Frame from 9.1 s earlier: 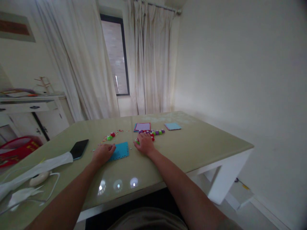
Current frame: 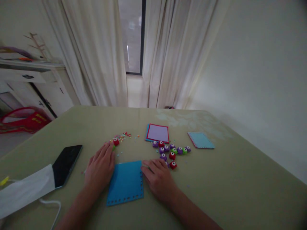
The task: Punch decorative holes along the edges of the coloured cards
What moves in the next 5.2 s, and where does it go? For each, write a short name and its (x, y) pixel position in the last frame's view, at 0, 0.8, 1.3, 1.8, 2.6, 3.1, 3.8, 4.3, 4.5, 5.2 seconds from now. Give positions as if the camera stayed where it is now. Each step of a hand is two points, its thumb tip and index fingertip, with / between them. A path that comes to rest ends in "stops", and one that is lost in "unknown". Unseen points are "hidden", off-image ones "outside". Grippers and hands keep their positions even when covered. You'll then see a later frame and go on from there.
blue card with punched edges: (126, 182) (126, 182) (130, 190) (133, 188) (134, 189) (134, 191) (135, 192) (135, 191) stops
green craft punch: (114, 148) (150, 174) (152, 168) (152, 166) (151, 169) (148, 174) stops
left hand: (112, 153)/(113, 143) (143, 179)/(148, 167) (134, 179)/(132, 165) (139, 176)/(138, 161) (141, 171)/(138, 167) (141, 173)/(139, 168) (141, 180)/(140, 165) (140, 188)/(142, 168) stops
right hand: (144, 171)/(141, 168) (145, 175)/(144, 167) (149, 166)/(150, 164) (148, 170)/(151, 161) (149, 169)/(148, 164) (143, 181)/(146, 166) (148, 174)/(146, 168) stops

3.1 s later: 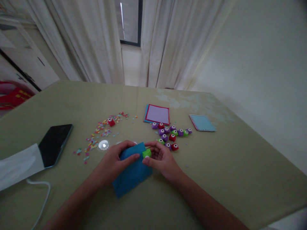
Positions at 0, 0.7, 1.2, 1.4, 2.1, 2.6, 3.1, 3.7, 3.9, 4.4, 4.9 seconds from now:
blue card with punched edges: (132, 171) (134, 170) (133, 169) (133, 168) (133, 167) (134, 169) (136, 167) (136, 167) (136, 167) (138, 171) (140, 170)
left hand: (139, 153)/(137, 149) (140, 159)/(138, 145) (138, 166)/(140, 148) (138, 165)/(141, 148) (137, 165)/(142, 149) (139, 161)/(143, 145) (141, 161)/(146, 149) (140, 164)/(144, 148) (140, 164)/(145, 148) (139, 159)/(146, 152) (140, 158)/(147, 153)
right hand: (141, 163)/(144, 146) (147, 154)/(145, 148) (147, 153)/(145, 149) (147, 154)/(145, 150) (147, 154)/(145, 150) (147, 154)/(146, 147) (150, 154)/(141, 144) (149, 154)/(143, 146) stops

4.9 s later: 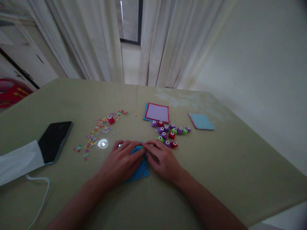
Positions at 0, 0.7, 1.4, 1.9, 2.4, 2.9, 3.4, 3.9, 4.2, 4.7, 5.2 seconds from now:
blue card with punched edges: (139, 166) (138, 166) (136, 168) (136, 167) (134, 169) (134, 169) (133, 164) (132, 160) stops
green craft punch: hidden hidden hidden (148, 142) (162, 137) stops
red craft punch: (111, 119) (111, 119) (111, 119) (111, 119) (112, 120) (135, 137) (155, 144) (158, 141) (160, 141) (159, 144) (158, 144)
left hand: (140, 155)/(146, 150) (136, 155)/(146, 152) (128, 152)/(146, 149) (128, 151)/(140, 144) (115, 123)/(116, 115) (133, 140)/(137, 133) (132, 146)/(128, 138) (130, 149)/(128, 142) (130, 149)/(128, 142) (132, 152)/(128, 141) (131, 153)/(129, 143)
right hand: (147, 153)/(140, 145) (145, 155)/(139, 145) (144, 155)/(138, 145) (145, 144)/(147, 141) (160, 136)/(161, 132) (147, 150)/(147, 142) (155, 143)/(153, 137) (160, 141)/(156, 140) (161, 140)/(158, 139) (161, 143)/(158, 142) (159, 142)/(156, 143)

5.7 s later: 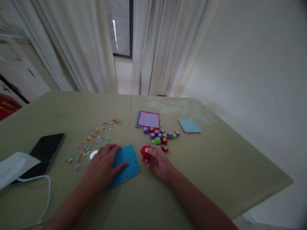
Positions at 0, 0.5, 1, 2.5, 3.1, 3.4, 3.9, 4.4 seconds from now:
blue card with punched edges: (124, 166) (124, 168) (127, 169) (128, 174) (128, 176) stops
left hand: (124, 160)/(121, 149) (123, 161)/(121, 154) (132, 162)/(130, 150) (135, 165)/(132, 151) (136, 167)/(134, 153) stops
right hand: (145, 150)/(143, 152) (145, 148)/(143, 152) (145, 147)/(142, 148) (144, 150)/(142, 150) (141, 155)/(139, 155) (141, 153)/(139, 154) (140, 155)/(137, 153) (140, 156)/(137, 154)

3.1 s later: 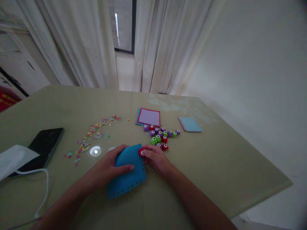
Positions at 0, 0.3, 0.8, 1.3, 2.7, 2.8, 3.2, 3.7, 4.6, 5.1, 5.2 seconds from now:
blue card with punched edges: (127, 172) (127, 172) (127, 173) (127, 173) (121, 209) (121, 209) (121, 209) (129, 195) (132, 169) (129, 183) (128, 182)
red craft punch: (142, 152) (142, 151) (142, 152) (143, 152) (136, 160) (136, 160) (142, 150) (149, 147) (156, 146) (144, 149) (143, 150)
left hand: (136, 164)/(134, 150) (136, 164)/(134, 150) (136, 164)/(134, 150) (136, 165)/(135, 152) (141, 167)/(143, 156) (141, 166)/(143, 157) (132, 182)/(130, 167) (128, 172)/(130, 168) (130, 162)/(127, 141) (131, 162)/(132, 157) (132, 160)/(132, 158)
right hand: (141, 152)/(139, 152) (141, 150)/(139, 152) (140, 152)/(137, 150) (140, 154)/(137, 151) (132, 168)/(132, 163) (131, 167)/(131, 163) (140, 149)/(136, 151) (154, 144)/(145, 148) (160, 144)/(144, 141) (142, 150)/(142, 149) (141, 152)/(140, 151)

